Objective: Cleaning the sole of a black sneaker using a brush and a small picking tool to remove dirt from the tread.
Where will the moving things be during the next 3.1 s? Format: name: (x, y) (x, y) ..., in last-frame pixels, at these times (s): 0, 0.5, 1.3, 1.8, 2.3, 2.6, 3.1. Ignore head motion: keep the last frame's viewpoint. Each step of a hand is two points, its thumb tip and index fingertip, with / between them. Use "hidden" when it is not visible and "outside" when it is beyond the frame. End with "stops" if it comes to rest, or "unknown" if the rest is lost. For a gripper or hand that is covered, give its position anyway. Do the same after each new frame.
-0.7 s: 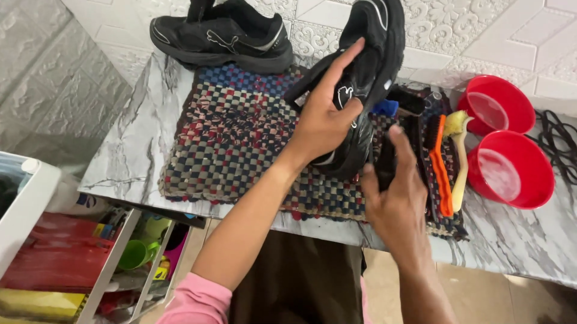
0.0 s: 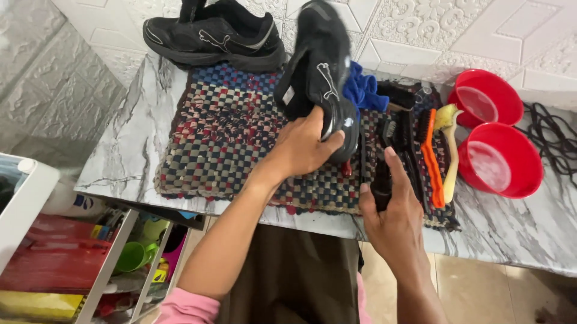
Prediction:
black sneaker: (321, 81) (320, 77) (348, 48) (351, 77) (349, 74) (327, 67) (316, 68)
small black spray bottle: (382, 180) (385, 168) (439, 144) (405, 76) (406, 67) (369, 105) (361, 128)
left hand: (342, 133)/(326, 129) (362, 102)/(328, 82) (379, 97)/(348, 15) (363, 33)/(339, 33) (357, 28)/(338, 22) (330, 10)/(300, 6) (328, 27)/(315, 17)
right hand: (366, 189)/(391, 152) (365, 166)/(401, 132) (413, 140)/(476, 109) (383, 82)/(426, 23) (385, 69)/(425, 22) (354, 111)/(380, 69) (343, 133)/(369, 95)

